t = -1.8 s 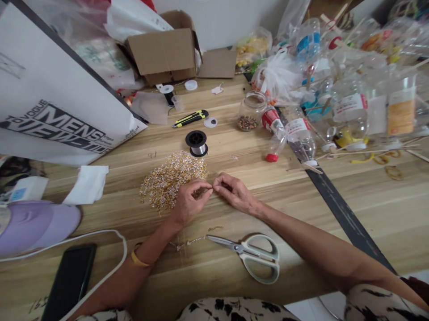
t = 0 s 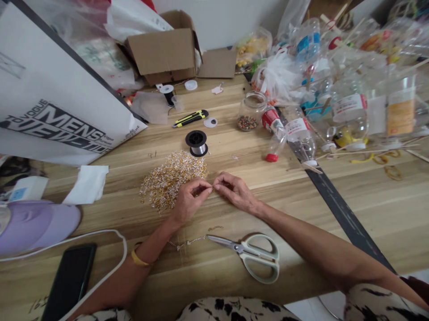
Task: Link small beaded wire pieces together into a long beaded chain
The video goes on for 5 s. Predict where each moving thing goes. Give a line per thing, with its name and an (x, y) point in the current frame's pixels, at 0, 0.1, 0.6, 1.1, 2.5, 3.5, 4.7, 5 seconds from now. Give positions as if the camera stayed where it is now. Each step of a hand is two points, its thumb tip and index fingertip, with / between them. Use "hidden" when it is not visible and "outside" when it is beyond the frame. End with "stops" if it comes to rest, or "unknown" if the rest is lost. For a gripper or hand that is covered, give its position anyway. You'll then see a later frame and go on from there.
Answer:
left hand: (212, 190)/(212, 191) (212, 190)/(212, 192) (212, 190)/(212, 192) (213, 192)/(213, 192) (212, 190)/(212, 191) (210, 184)/(205, 187) stops

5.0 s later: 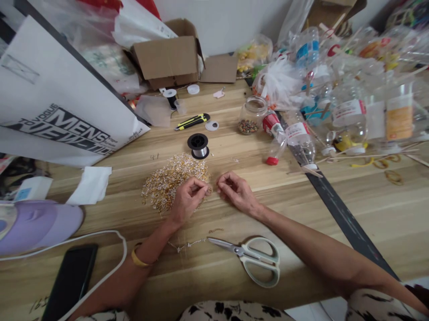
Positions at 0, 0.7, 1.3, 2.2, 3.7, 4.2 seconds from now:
right hand: (219, 185)/(220, 187) (215, 192)/(212, 195) (216, 192)/(213, 196) (217, 190)/(215, 194) (215, 192)/(213, 194) (211, 196)/(212, 196)

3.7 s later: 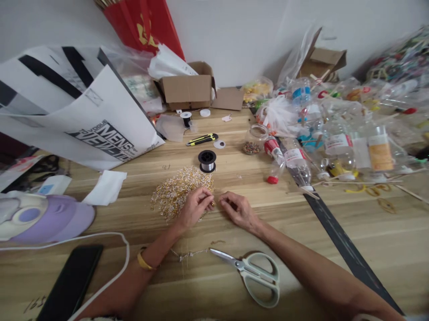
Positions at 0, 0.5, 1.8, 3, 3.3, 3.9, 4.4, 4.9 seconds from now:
white-handled scissors: (246, 269) (246, 269) (246, 269) (246, 269) (246, 269) (246, 268) (256, 266) (247, 236)
left hand: (215, 198)/(211, 199) (218, 201)/(216, 204) (222, 206)/(218, 208) (219, 210)/(216, 213) (218, 212)/(215, 213) (218, 209)/(213, 212) (217, 208)/(213, 211) (215, 205)/(213, 210)
right hand: (221, 203)/(219, 205) (217, 206)/(217, 207) (220, 202)/(221, 205) (219, 201)/(221, 203) (220, 202)/(222, 205) (259, 280)/(241, 258) (264, 292)/(249, 272) (240, 264)/(240, 234)

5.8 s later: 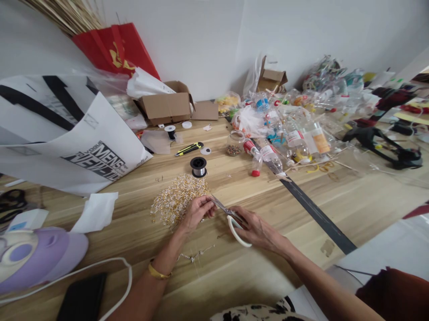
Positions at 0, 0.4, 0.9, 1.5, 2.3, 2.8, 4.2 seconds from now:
white-handled scissors: (231, 217) (232, 217) (233, 219) (240, 219) (238, 225) (234, 225) (247, 219)
left hand: (218, 203)/(217, 206) (218, 203)/(216, 208) (219, 204)/(217, 209) (218, 202)/(217, 203) (213, 197)/(212, 190) (213, 196)/(211, 187) (215, 197)/(213, 189)
right hand: (233, 229)/(227, 215) (234, 227)/(228, 216) (234, 228)/(230, 223) (239, 225)/(234, 217) (237, 232)/(231, 229) (234, 228)/(229, 231) (249, 227)/(244, 217)

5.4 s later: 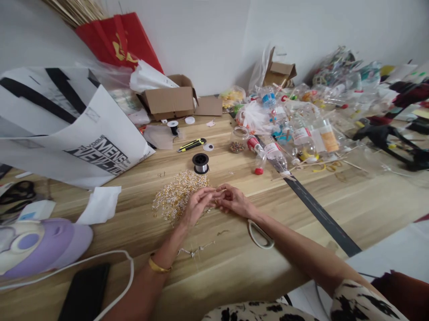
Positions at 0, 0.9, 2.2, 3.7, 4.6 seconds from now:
small beaded wire piece: (215, 195) (220, 199) (222, 205) (229, 199) (219, 197)
left hand: (215, 195)/(217, 192) (218, 201)/(218, 203) (219, 210)/(219, 212) (228, 210)/(229, 205) (221, 193)/(223, 197)
right hand: (216, 201)/(216, 192) (227, 199)/(223, 199) (231, 190)/(228, 190) (234, 192)/(233, 194) (226, 195)/(216, 209)

